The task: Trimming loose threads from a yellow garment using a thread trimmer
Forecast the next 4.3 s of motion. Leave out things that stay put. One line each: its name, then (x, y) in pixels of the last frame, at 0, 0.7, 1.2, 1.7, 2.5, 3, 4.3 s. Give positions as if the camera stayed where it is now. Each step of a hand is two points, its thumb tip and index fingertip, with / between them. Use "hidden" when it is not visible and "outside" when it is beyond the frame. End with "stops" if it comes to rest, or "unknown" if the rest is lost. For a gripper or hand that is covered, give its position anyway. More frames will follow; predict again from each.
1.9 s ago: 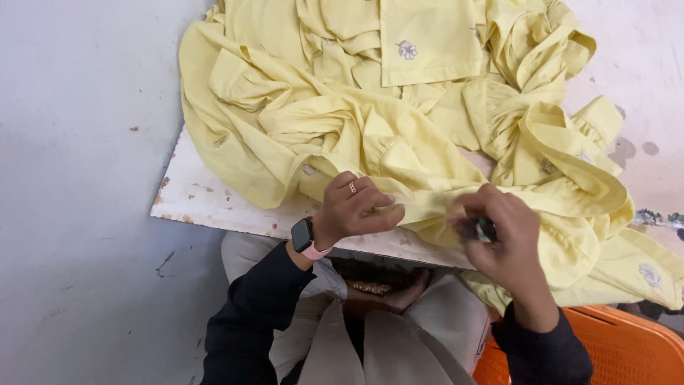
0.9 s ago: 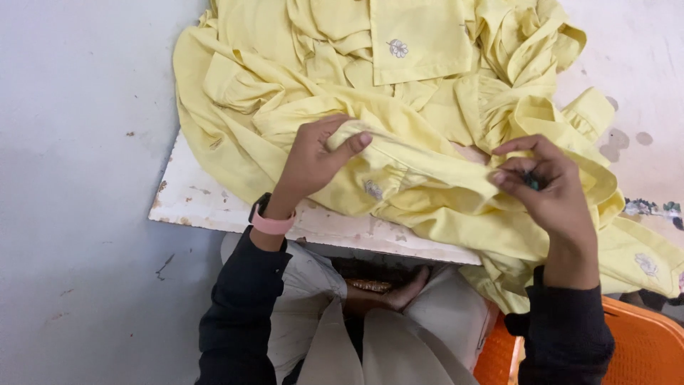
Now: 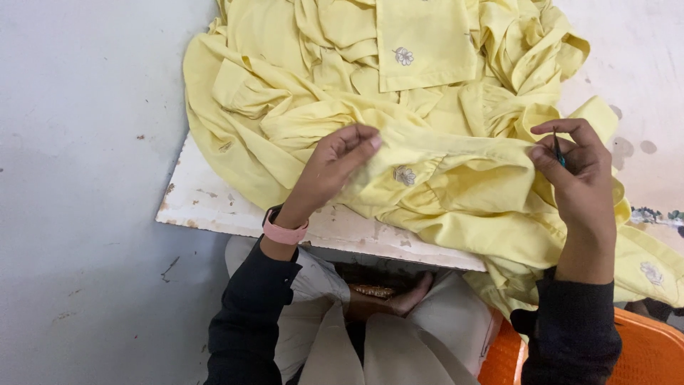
yellow embroidered garment: (411, 166) (388, 159) (420, 174) (423, 168) (438, 173) (449, 172) (443, 172)
black and teal thread trimmer: (559, 153) (517, 188) (591, 147) (412, 229) (480, 215) (479, 227) (477, 229)
left hand: (378, 144)/(384, 140) (347, 110)/(380, 109) (329, 129)/(325, 129) (371, 209)/(388, 179) (422, 216)/(390, 208) (427, 211)/(406, 219) (423, 212)/(392, 202)
right hand: (533, 147)/(538, 134) (516, 186)/(521, 160) (569, 149)/(593, 128) (411, 239)/(404, 207) (445, 214)/(454, 189) (434, 211)/(438, 204) (435, 225)/(459, 218)

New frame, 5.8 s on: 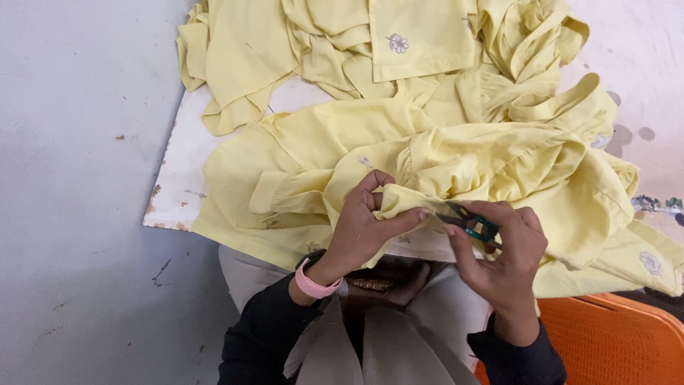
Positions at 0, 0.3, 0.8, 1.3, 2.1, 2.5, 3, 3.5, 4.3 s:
yellow embroidered garment: (444, 171) (448, 173) (447, 173) (446, 173) (449, 173) (447, 174) (434, 196) (430, 192) (443, 195)
black and teal thread trimmer: (469, 222) (439, 237) (450, 219) (462, 242) (463, 218) (452, 218) (540, 214) (473, 149) (522, 195)
left hand: (425, 216)/(399, 195) (428, 218)/(403, 204) (424, 212)/(398, 194) (424, 207)/(397, 189) (418, 197)/(395, 182) (412, 203)/(390, 187) (403, 306)/(409, 286) (382, 167)/(366, 158) (402, 177)/(389, 142)
right hand: (445, 219)/(459, 204) (441, 216)/(436, 209) (442, 217)/(451, 205) (451, 216)/(450, 211) (452, 215)/(463, 203) (443, 213)/(450, 202) (506, 194)/(529, 183) (462, 149)/(465, 114) (468, 178)/(479, 152)

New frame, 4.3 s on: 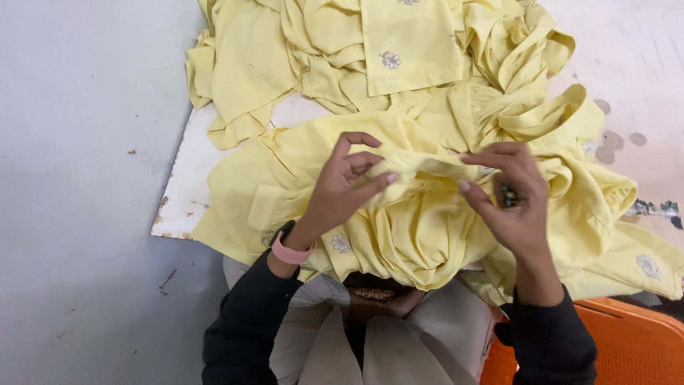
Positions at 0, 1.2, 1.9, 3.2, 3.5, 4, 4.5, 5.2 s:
yellow embroidered garment: (433, 198) (425, 196) (459, 191) (452, 201) (457, 203) (459, 200) (440, 211) (428, 206)
black and teal thread trimmer: (508, 196) (487, 223) hidden (498, 216) (514, 200) (530, 189) (456, 179) (457, 191)
left hand: (394, 180)/(381, 149) (199, 144)/(215, 148) (324, 165)/(333, 162) (402, 200)/(393, 168) (407, 211)/(408, 175) (374, 184)/(380, 190) (396, 185)/(401, 176) (398, 187)/(407, 167)
right hand: (457, 181)/(466, 156) (493, 182)/(495, 210) (631, 116)/(620, 115) (465, 191)/(471, 197) (479, 182)/(482, 181) (491, 164)/(507, 160) (438, 181)/(453, 161) (425, 190)/(442, 162)

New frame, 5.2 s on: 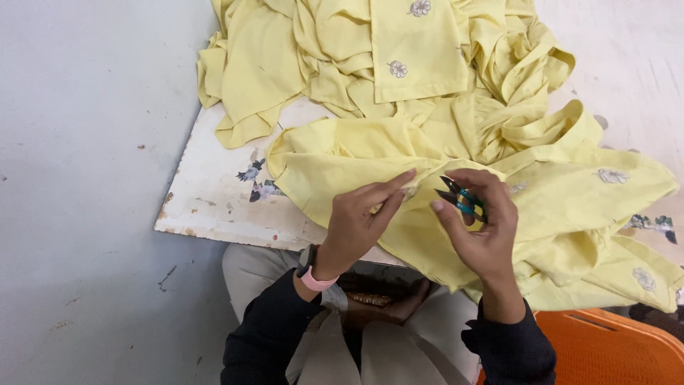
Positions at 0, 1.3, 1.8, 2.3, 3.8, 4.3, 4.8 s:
yellow embroidered garment: (433, 214) (447, 193) (460, 182) (458, 210) (456, 220) (468, 186) (470, 190)
black and teal thread trimmer: (462, 200) (487, 217) (461, 213) (505, 197) (482, 212) (437, 203) (431, 205)
left hand: (404, 194)/(413, 175) (426, 215)/(430, 199) (420, 209)/(424, 197) (419, 225)/(419, 217) (430, 229)/(403, 214) (434, 215)/(403, 205) (435, 217)/(405, 211)
right hand: (430, 198)/(448, 172) (458, 194)/(460, 195) (438, 200)/(460, 197) (465, 180)/(473, 188) (453, 202)/(461, 200) (437, 204)/(442, 192) (442, 202)/(441, 202)

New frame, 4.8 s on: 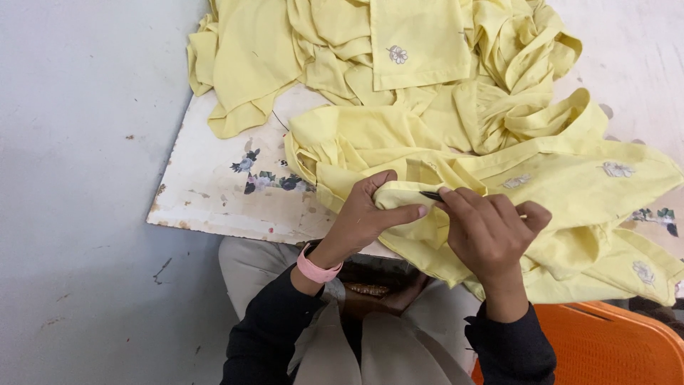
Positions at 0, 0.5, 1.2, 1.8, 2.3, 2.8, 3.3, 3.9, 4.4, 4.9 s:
yellow embroidered garment: (476, 182) (488, 206) (490, 208) (490, 183) (487, 177) (486, 183) (487, 185) (486, 188) (485, 174) (468, 223)
black and teal thread trimmer: (434, 197) (563, 193) (548, 191) (449, 205) (481, 207) (453, 205) (448, 206) (435, 207) (468, 213) (503, 159)
left hand: (438, 211)/(407, 204) (361, 187)/(354, 196) (387, 184)/(390, 176) (420, 196)/(391, 214) (396, 186)/(387, 193) (397, 189)/(389, 191) (393, 191)/(384, 192) (405, 193)/(392, 197) (401, 202)/(386, 201) (424, 239)/(449, 211)
right hand: (445, 193)/(444, 193) (535, 176)/(532, 181) (514, 176)/(521, 182) (445, 205)/(451, 193) (459, 206)/(476, 189) (453, 203)/(457, 197) (455, 205)/(457, 200) (450, 205)/(448, 202) (453, 204)/(461, 188) (483, 165)/(499, 144)

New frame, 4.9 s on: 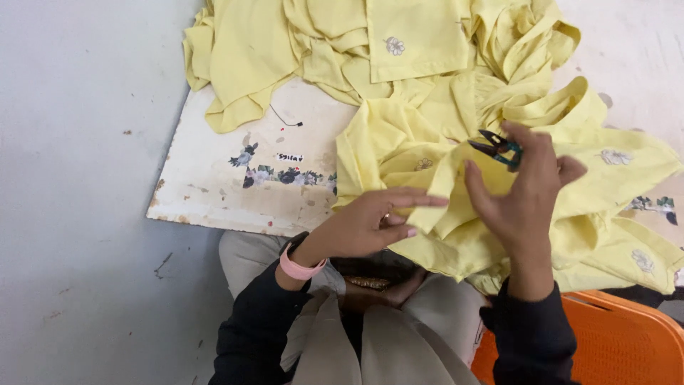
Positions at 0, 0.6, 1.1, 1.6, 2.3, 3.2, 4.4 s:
yellow embroidered garment: (465, 214) (491, 192) (488, 191) (490, 162) (490, 180) (490, 185) (484, 200)
black and teal thread trimmer: (500, 150) (429, 207) (434, 209) (482, 197) (452, 250) (438, 209) (562, 129)
left hand: (421, 231)/(447, 202) (423, 223)/(436, 164) (422, 225)/(433, 164) (427, 216)/(416, 170) (416, 197)/(402, 141) (421, 195)/(398, 139) (404, 203)/(419, 185)
right hand: (481, 156)/(496, 135) (458, 208)/(442, 205) (457, 209)/(453, 204) (454, 188)/(462, 173) (440, 223)/(435, 218) (447, 203)/(446, 201) (527, 97)/(535, 109)

